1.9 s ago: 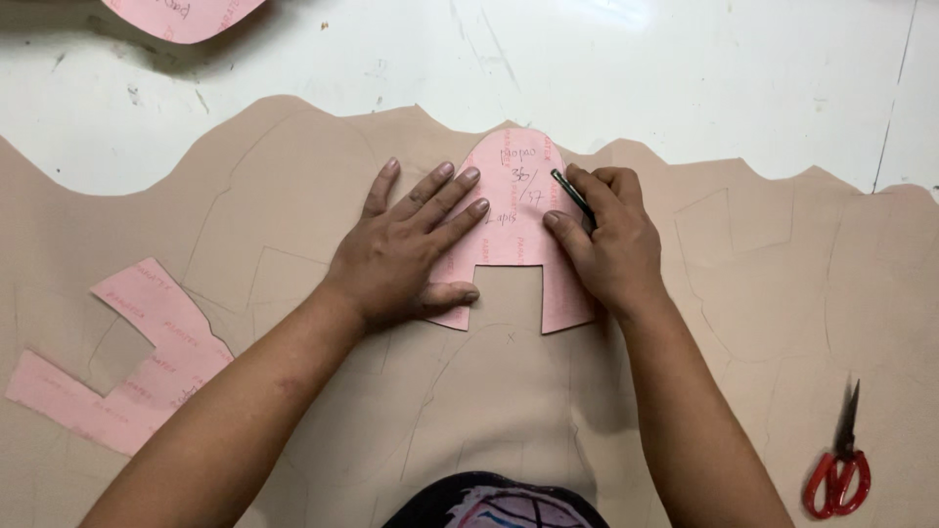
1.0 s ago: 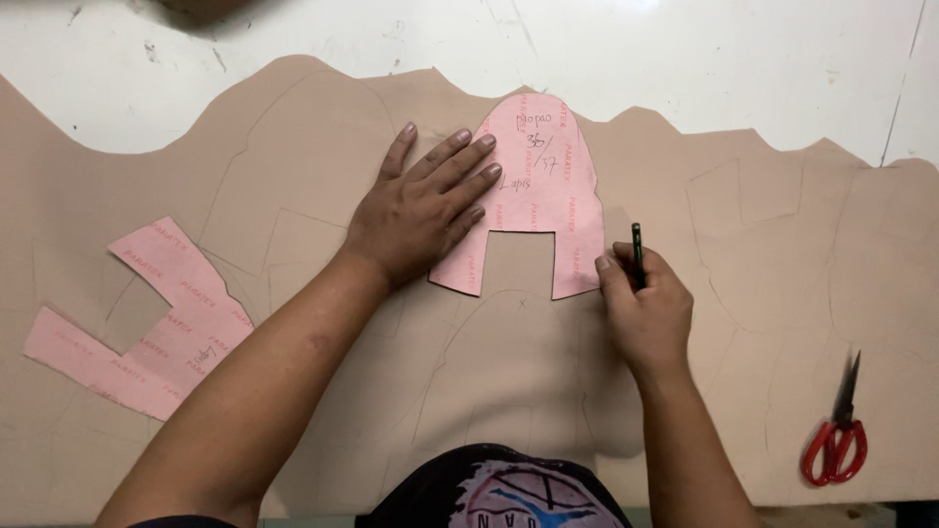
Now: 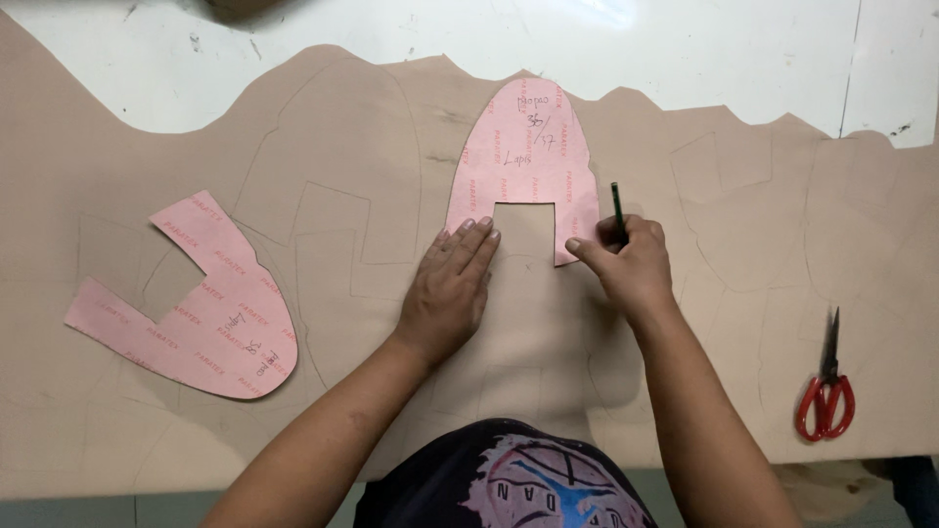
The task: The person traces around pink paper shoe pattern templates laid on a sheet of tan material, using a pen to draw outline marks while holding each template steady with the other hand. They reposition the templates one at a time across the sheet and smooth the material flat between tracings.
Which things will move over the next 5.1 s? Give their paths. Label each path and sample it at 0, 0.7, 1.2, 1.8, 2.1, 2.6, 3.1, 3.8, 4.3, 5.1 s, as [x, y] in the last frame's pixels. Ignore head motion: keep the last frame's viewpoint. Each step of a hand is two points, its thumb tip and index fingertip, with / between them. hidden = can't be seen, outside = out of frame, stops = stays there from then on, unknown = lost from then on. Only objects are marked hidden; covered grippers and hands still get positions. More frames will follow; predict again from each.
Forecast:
pink paper shoe template marked 36/37: [525, 161] [544, 192] [526, 164] [527, 157] [523, 160] [522, 163] stops
dark green pencil: [618, 214] [545, 288] [626, 211] [630, 216] [622, 222] stops
left hand: [486, 274]/[493, 233] [490, 259]/[505, 239] [448, 197]/[451, 176] [438, 251]/[449, 210] [432, 250]/[445, 211] [435, 253]/[445, 216] [433, 246]/[448, 215] [435, 255]/[447, 216] stops
right hand: [569, 243]/[606, 230] [517, 325]/[523, 265] [591, 232]/[606, 227] [594, 238]/[609, 220] [588, 244]/[603, 227] [589, 246]/[602, 231] [590, 247]/[604, 233] [589, 251]/[602, 238] stops

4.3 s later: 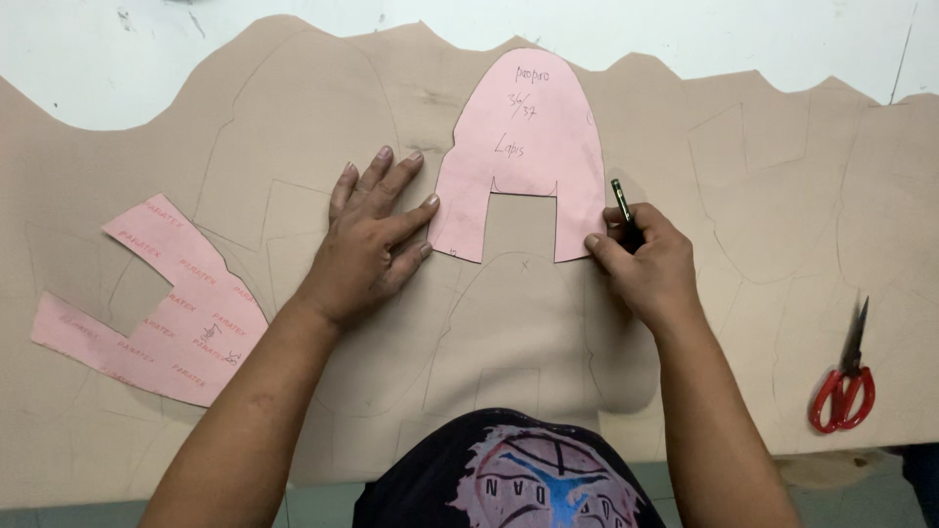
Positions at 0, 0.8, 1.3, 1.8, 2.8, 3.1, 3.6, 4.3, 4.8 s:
dark green pencil: [625, 211] [627, 205] [628, 205] [631, 204] [619, 219] [613, 217] [611, 218] [601, 235] [634, 246]
left hand: [427, 247]/[438, 205] [430, 247]/[440, 206] [433, 247]/[441, 208] [429, 234]/[446, 206] [429, 255]/[433, 221] [427, 254]/[442, 216] [429, 252]/[443, 215] [520, 244]/[521, 200] [512, 227]/[542, 186]
right hand: [592, 238]/[608, 224] [594, 237]/[610, 225] [596, 236]/[611, 224] [599, 237]/[614, 227] [593, 244]/[606, 231] [589, 241]/[605, 230] [590, 244]/[607, 232] [585, 255]/[604, 239] [624, 256]/[622, 241]

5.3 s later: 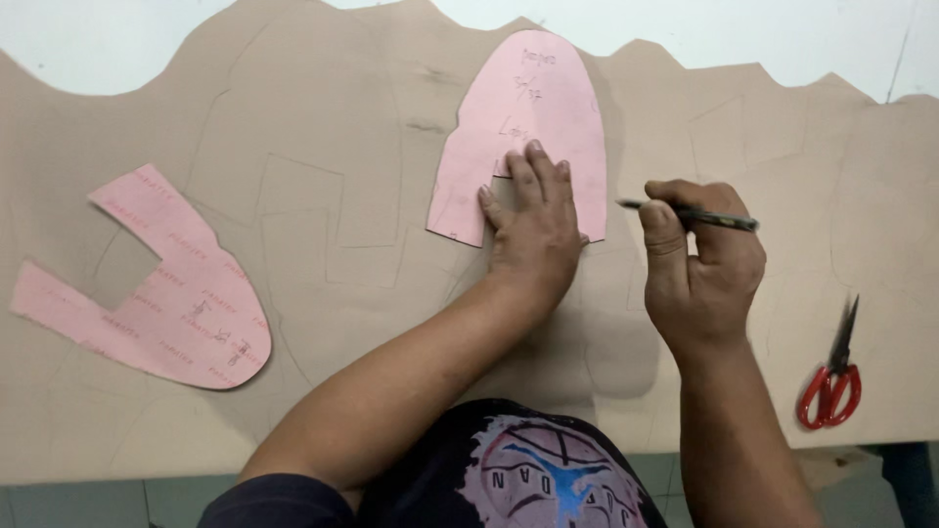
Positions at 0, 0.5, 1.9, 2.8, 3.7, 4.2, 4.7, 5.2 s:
dark green pencil: [690, 216] [484, 176] outside [666, 41] [663, 265] [613, 286] [589, 295] [583, 276]
left hand: [583, 240]/[559, 163] [602, 209]/[586, 150] [564, 221]/[586, 144] [554, 229]/[589, 142] [527, 206]/[571, 138] [543, 224]/[560, 140] [547, 220]/[556, 143] [532, 185]/[557, 146]
right hand: [650, 198]/[655, 190] [459, 199]/[466, 196] outside [646, 9]/[636, 17] [648, 261]/[645, 252] [595, 276]/[602, 272] [569, 286]/[576, 279] [565, 266]/[570, 264]

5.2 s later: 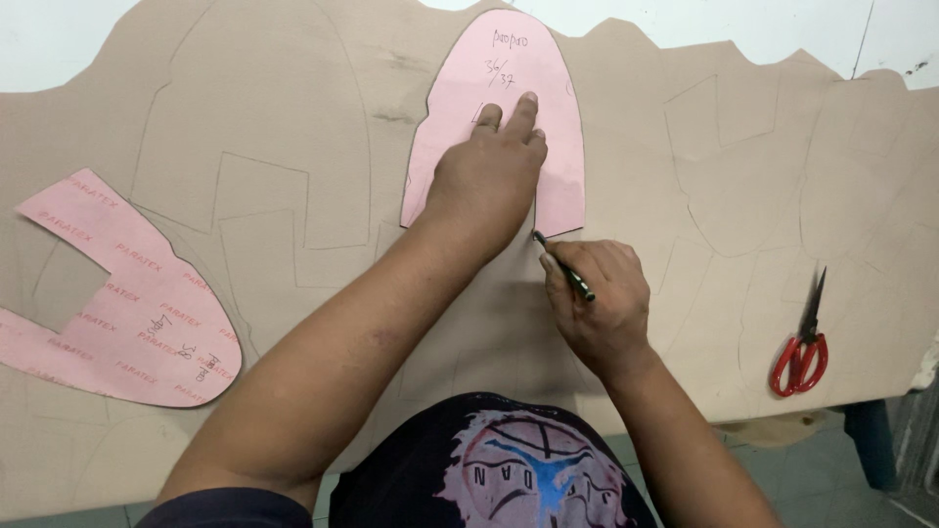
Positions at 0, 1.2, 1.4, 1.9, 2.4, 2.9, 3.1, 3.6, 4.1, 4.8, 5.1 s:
pink paper shoe template marked 36/37: [496, 117] [515, 119] [515, 119] [518, 120] [520, 120] [497, 129] [450, 120] [121, 285] [160, 298] [216, 279] [317, 280]
dark green pencil: [563, 265] [527, 249] [523, 275] [478, 286] [448, 276] [572, 257] [580, 256] [674, 318] [682, 310] [679, 311] [672, 312]
left hand: [507, 173]/[531, 131] [454, 194]/[524, 121] [450, 195]/[525, 123] [452, 193]/[530, 124] [454, 193]/[529, 124] [456, 214]/[407, 157] [401, 189]/[395, 158] [86, 366]/[97, 354] [57, 380]/[90, 370] [136, 340]/[101, 326] [254, 348]/[222, 321]
right hand: [546, 256]/[551, 253] [513, 248]/[508, 237] [508, 275]/[506, 264] [470, 291]/[460, 272] [437, 283]/[428, 258] [578, 274]/[568, 229] [577, 272]/[571, 227] [661, 310]/[680, 295] [670, 302]/[692, 290] [665, 300]/[690, 286] [659, 301]/[685, 286]

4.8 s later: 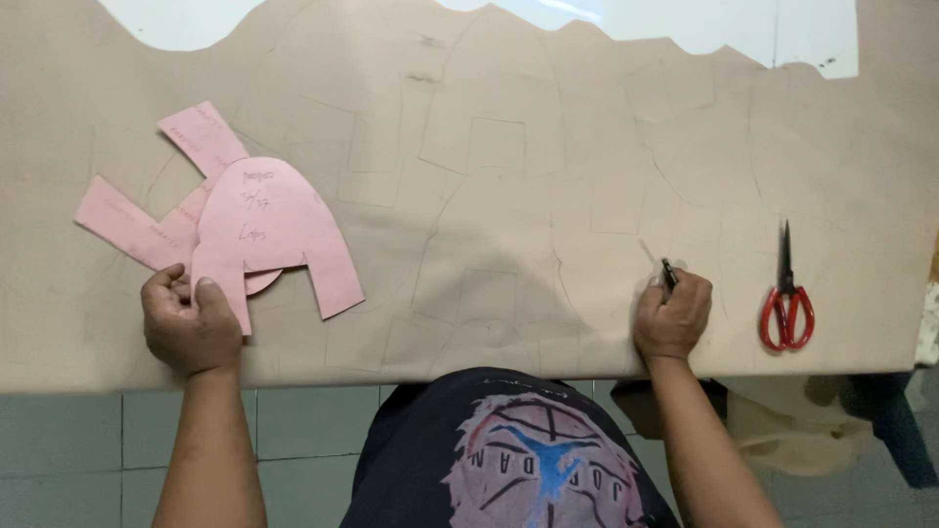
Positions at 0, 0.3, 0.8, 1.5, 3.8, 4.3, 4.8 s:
pink paper shoe template marked 36/37: [268, 232] [350, 237] [381, 227] [368, 233] hidden hidden [347, 225]
dark green pencil: [669, 276] [661, 274] [597, 208] [566, 202] [827, 202] [821, 205] [847, 245]
left hand: [200, 268]/[174, 257] [293, 284]/[269, 263] [334, 265]/[306, 245] [325, 269]/[296, 250] unknown
right hand: [656, 267]/[676, 251] [648, 264]/[670, 248] [573, 228]/[603, 151] [539, 228]/[548, 150] [799, 200]/[828, 165] [791, 202]/[829, 159] [812, 249]/[836, 219]

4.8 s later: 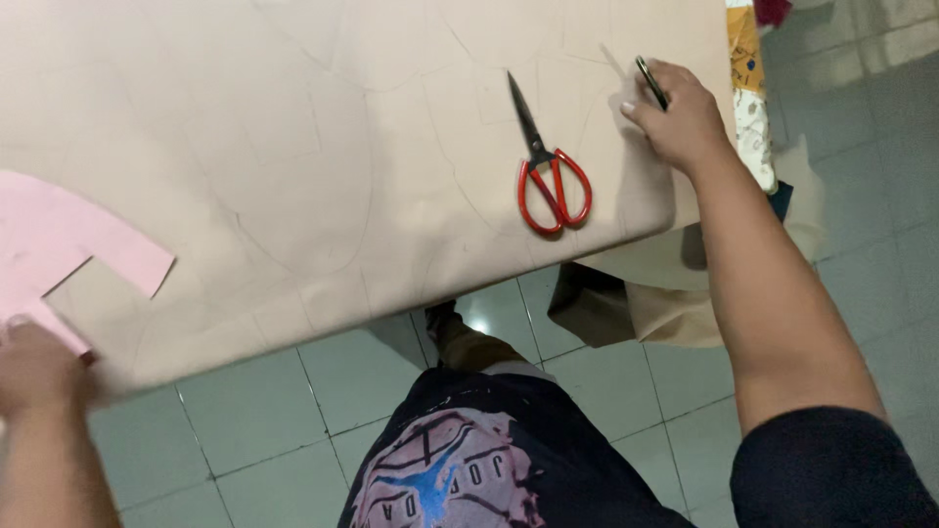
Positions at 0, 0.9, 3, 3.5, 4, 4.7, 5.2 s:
pink paper shoe template marked 36/37: [51, 246] [355, 419] [308, 307] [368, 205] [404, 175] [381, 184] [365, 188]
dark green pencil: [653, 84] [572, 174] hidden [436, 217] [469, 208] [447, 225] [435, 228]
left hand: [28, 321]/[1, 304] [328, 495]/[318, 474] [293, 373]/[291, 353] [274, 281]/[271, 257] outside outside outside
right hand: [614, 102]/[637, 56] [526, 197]/[538, 127] [635, 84]/[641, 86] [411, 240]/[411, 231] [431, 218]/[459, 207] [404, 226]/[439, 214] [394, 233]/[428, 220]

